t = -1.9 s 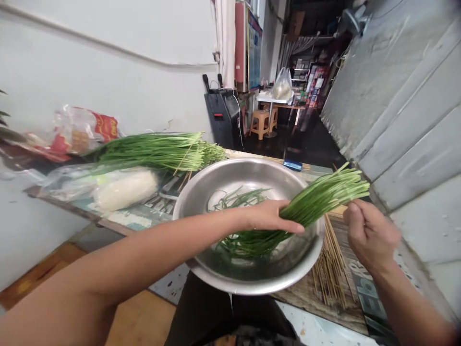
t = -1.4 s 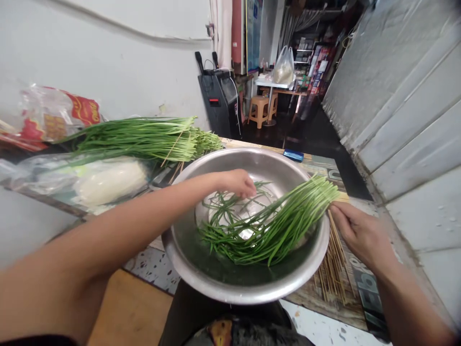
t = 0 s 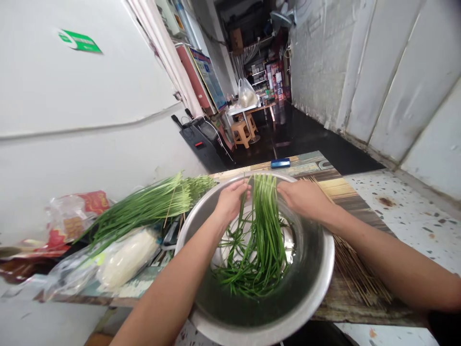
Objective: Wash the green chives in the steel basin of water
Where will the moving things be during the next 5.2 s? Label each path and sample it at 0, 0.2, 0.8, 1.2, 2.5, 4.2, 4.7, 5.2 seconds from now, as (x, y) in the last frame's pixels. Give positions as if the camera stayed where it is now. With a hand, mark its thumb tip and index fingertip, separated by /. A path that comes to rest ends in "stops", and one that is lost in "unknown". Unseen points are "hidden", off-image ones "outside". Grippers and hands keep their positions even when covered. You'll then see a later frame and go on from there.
bunch of green chives on a skewer: (267, 235) (266, 235) (266, 235) (265, 235) (266, 233) hidden (210, 137) (237, 204)
left hand: (249, 184)/(248, 180) (250, 182)/(249, 180) (249, 182)/(249, 180) (249, 182)/(249, 180) (244, 190)/(244, 184) (232, 230)/(233, 225) (221, 157)/(220, 144) (201, 156)/(206, 160)

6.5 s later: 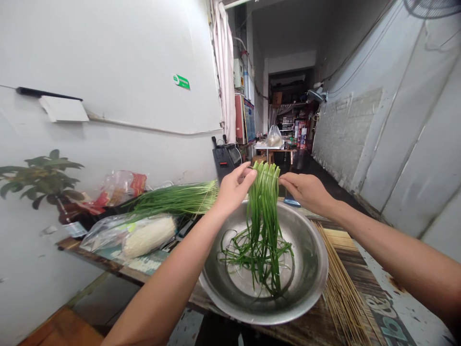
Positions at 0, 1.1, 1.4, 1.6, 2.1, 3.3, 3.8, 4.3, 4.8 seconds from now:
bunch of green chives on a skewer: (264, 221) (268, 232) (272, 237) (270, 235) (271, 235) (271, 239) (266, 166) (282, 195) (291, 257)
left hand: (254, 171)/(253, 163) (273, 196)/(279, 198) (276, 200)/(281, 201) (274, 201)/(279, 199) (268, 201)/(269, 191) (272, 200)/(275, 204) (279, 212)/(280, 195) (253, 265)/(247, 267) (245, 248)/(254, 231)

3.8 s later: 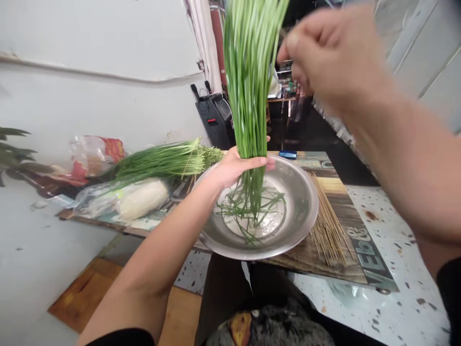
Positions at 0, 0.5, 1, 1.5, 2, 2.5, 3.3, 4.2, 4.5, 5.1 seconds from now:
bunch of green chives on a skewer: (251, 101) (274, 142) (284, 206) (279, 206) (277, 205) (277, 207) (270, 208) stops
left hand: (269, 161)/(272, 143) (246, 216)/(241, 218) (239, 202)/(248, 186) (247, 189)/(249, 176) (248, 175)/(252, 174) (260, 177)/(261, 177) (265, 161)/(266, 158) (266, 162)/(268, 157) (267, 161)/(268, 156) (269, 165)/(272, 159)
right hand: (299, 34)/(281, 62) (324, 118)/(315, 126) (321, 187)/(316, 186) (310, 186)/(308, 192) (314, 188)/(311, 195) (311, 185)/(308, 192) (290, 175)/(285, 182) stops

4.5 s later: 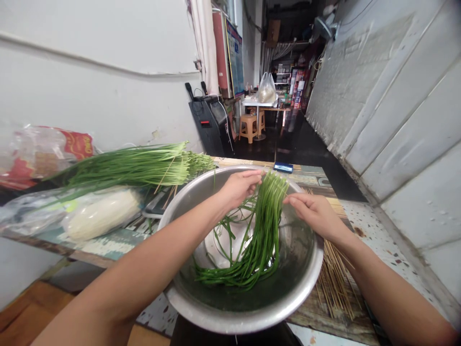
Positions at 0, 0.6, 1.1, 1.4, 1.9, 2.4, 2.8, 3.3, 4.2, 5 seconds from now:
left hand: (263, 178)/(264, 173) (265, 183)/(269, 176) (247, 194)/(249, 192) (255, 189)/(257, 190) (263, 182)/(264, 176) (262, 181)/(266, 175) (261, 183)/(266, 175) (268, 178)/(268, 175) (270, 178)/(271, 175) (227, 178)/(224, 180)
right hand: (291, 199)/(284, 205) (292, 199)/(285, 206) (296, 203)/(293, 210) stops

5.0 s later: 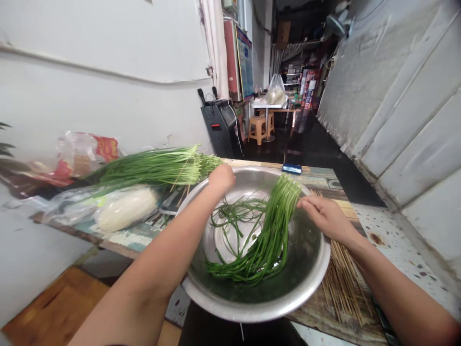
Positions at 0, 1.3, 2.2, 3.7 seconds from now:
left hand: (235, 178)/(233, 180) (269, 177)/(271, 174) (275, 180)/(274, 175) (280, 174)/(282, 173)

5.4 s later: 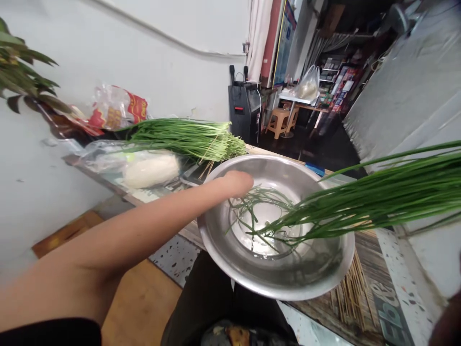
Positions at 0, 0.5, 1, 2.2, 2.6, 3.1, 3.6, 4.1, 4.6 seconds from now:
bunch of green chives on a skewer: hidden (302, 202) (303, 216) (309, 216) (308, 217) (308, 216) (309, 216) (311, 217) (331, 197)
single chive stalk: (249, 200) (252, 207) (281, 178) (299, 182) (297, 184) (294, 185) (303, 185) hidden hidden
left hand: (245, 200)/(243, 194) (242, 212)/(244, 209) (292, 175)/(291, 172) (328, 166)/(320, 167) (326, 164)/(320, 162) (325, 164)/(318, 160) (325, 165)/(320, 159) (330, 173)/(330, 166) (353, 195)/(355, 185)

